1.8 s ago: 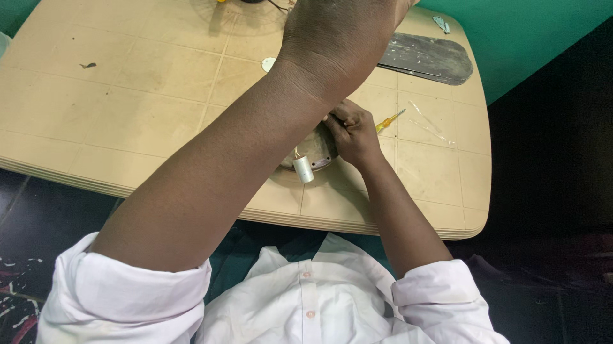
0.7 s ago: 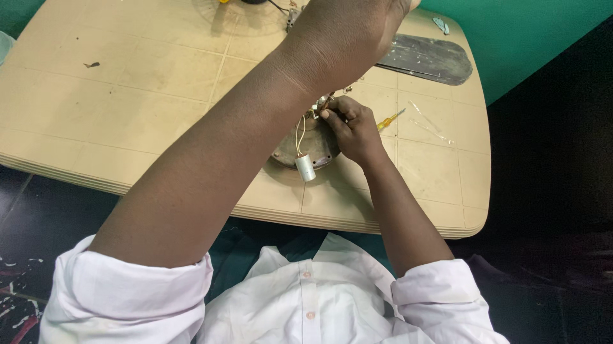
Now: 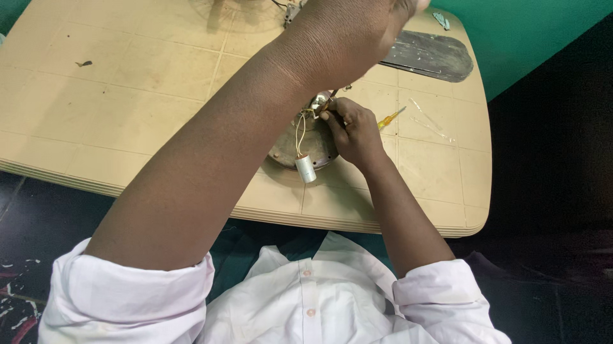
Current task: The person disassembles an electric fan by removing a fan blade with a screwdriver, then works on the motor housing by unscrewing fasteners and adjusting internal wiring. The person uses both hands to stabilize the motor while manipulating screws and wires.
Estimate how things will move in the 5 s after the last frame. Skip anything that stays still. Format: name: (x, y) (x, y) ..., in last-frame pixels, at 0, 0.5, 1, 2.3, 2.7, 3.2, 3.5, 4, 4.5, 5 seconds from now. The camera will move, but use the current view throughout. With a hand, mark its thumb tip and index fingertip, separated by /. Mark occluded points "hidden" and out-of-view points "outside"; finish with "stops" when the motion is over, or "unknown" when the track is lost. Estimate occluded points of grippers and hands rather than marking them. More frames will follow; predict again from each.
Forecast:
round metal fan motor housing with capacitor: (306, 140) (306, 140) (306, 140) (309, 126) (309, 126) (302, 132) (306, 131) (284, 147) stops
long screwdriver with dark green handle: (331, 97) (331, 101) hidden (403, 53) (419, 60) (369, 51) (380, 52) (364, 46) (393, 36) (367, 13)
left hand: (396, 11)/outside (414, 16)/outside (372, 4)/(378, 2) (315, 87)/(307, 74) (322, 93)/(295, 76) (314, 83)/(331, 60) (322, 84)/(319, 81) (325, 60)/(341, 13) (386, 54)/outside (368, 28)/outside
right hand: (326, 113)/(327, 111) (325, 112)/(324, 108) (324, 114)/(322, 106) (336, 123)/(338, 123) (334, 128)/(335, 125) (324, 134)/(323, 134) (324, 134)/(327, 134) (312, 119)/(310, 114) (314, 117)/(308, 105) (306, 119)/(300, 105)

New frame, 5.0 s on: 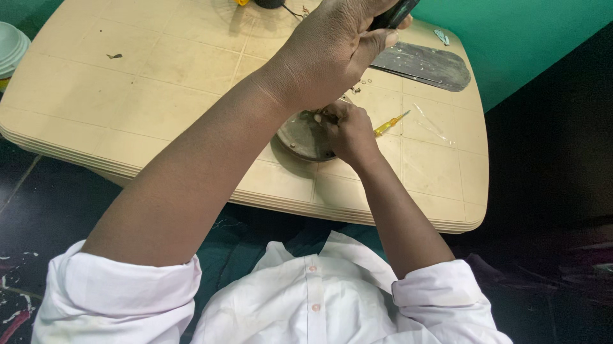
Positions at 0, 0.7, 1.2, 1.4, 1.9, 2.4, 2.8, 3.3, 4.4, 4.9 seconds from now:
round metal fan motor housing with capacitor: (308, 130) (308, 130) (308, 130) (308, 130) (308, 130) (323, 130) (315, 125) (309, 125) (330, 139) (330, 139)
long screwdriver with dark green handle: (385, 21) (377, 15) (382, 12) (389, 27) (408, 65) (460, 73) (445, 87) (420, 82) (418, 61) (401, 14)
left hand: (388, 34)/outside (390, 27)/(388, 12) (394, 20)/outside (386, 33)/outside (403, 53)/(379, 5) (342, 86)/(324, 76) (317, 94)/(345, 83) (283, 129)/(256, 115) (363, 60)/(367, 19) (418, 23)/(416, 1)
right hand: (318, 119)/(313, 106) (321, 118)/(315, 110) (315, 115)/(317, 110) (318, 113)/(318, 110) (324, 116)/(320, 116) (364, 100)/(365, 98) (358, 105)/(356, 105) (337, 90)/(334, 90) (336, 122)/(335, 121) (326, 116)/(325, 111)

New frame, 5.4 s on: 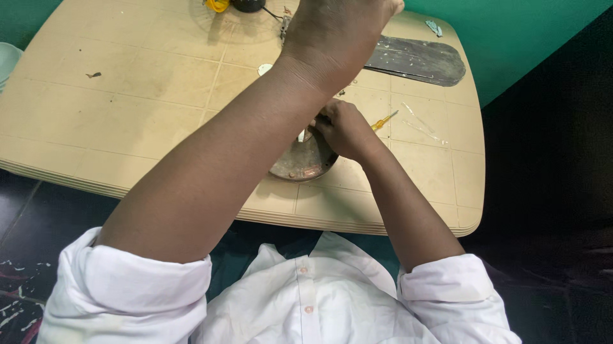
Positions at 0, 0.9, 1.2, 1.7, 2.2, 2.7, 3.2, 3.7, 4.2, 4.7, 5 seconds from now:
round metal fan motor housing with capacitor: (305, 147) (305, 147) (305, 147) (305, 147) (305, 147) (305, 147) (306, 143) (301, 138) (303, 137) (300, 140) (300, 135)
long screwdriver with dark green handle: hidden hidden (416, 25) (428, 40) (418, 43) (409, 45) (373, 41) (309, 85) (301, 94) (294, 90) (294, 90)
left hand: (380, 2)/outside (402, 23)/outside (417, 39)/outside (433, 59)/(434, 17) (437, 81)/(449, 34) (409, 104)/(402, 52) (325, 82)/(315, 83) (281, 107)/(285, 100) (294, 125)/(288, 111) (271, 106)/(276, 98) (265, 113)/(260, 103)
right hand: (309, 123)/(306, 118) (310, 117)/(308, 112) (311, 120)/(313, 110) (308, 122)/(314, 107) (307, 124)/(312, 106) (320, 125)/(326, 104) (351, 117)/(351, 119) (352, 126)/(354, 125) (349, 124)/(352, 124) (334, 140)/(339, 132) (338, 125)/(340, 117)

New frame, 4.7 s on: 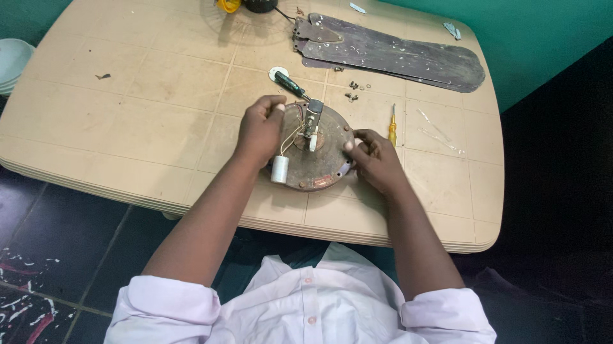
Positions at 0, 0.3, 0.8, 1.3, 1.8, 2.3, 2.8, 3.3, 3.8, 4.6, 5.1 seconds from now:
left hand: (281, 110)/(286, 102) (274, 117)/(269, 106) (276, 126)/(263, 114) (297, 144)/(271, 124) (321, 160)/(301, 114) (324, 161)/(301, 111) stops
right hand: (345, 146)/(349, 137) (349, 131)/(351, 121) (350, 135)/(350, 133) (348, 113)/(346, 112) (341, 118)/(342, 112) (328, 121)/(327, 117) (328, 127)/(330, 117) (331, 128)/(329, 115) stops

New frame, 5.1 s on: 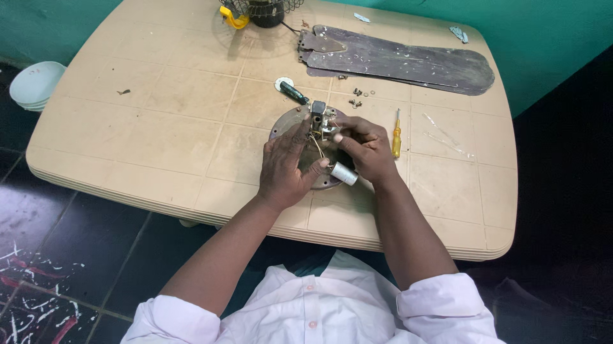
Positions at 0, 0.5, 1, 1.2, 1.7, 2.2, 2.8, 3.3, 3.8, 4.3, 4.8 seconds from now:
right hand: (338, 137)/(334, 119) (337, 136)/(334, 120) (334, 131)/(337, 121) (332, 131)/(335, 127) (333, 132)/(335, 131) (331, 134)/(336, 129) (334, 160)/(339, 150) (343, 170)/(342, 160) (372, 120)/(371, 117) (388, 132)/(389, 132) (373, 143)/(374, 140)

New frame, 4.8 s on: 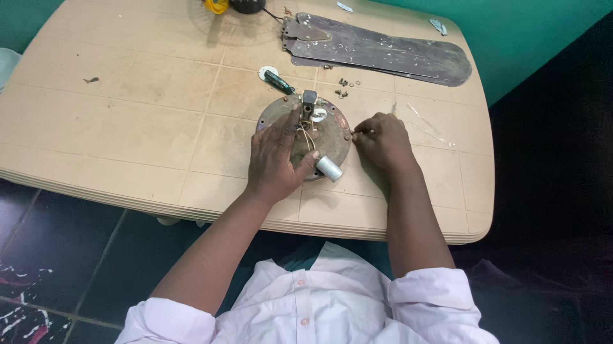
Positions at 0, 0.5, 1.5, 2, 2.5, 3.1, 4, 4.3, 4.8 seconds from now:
right hand: (358, 134)/(359, 131) (357, 110)/(358, 109) (320, 111)/(323, 119) (319, 114)/(322, 120) (320, 119)/(325, 117) (320, 113)/(321, 117) (323, 112)/(324, 117) (321, 116)/(324, 116) (321, 110)/(323, 123)

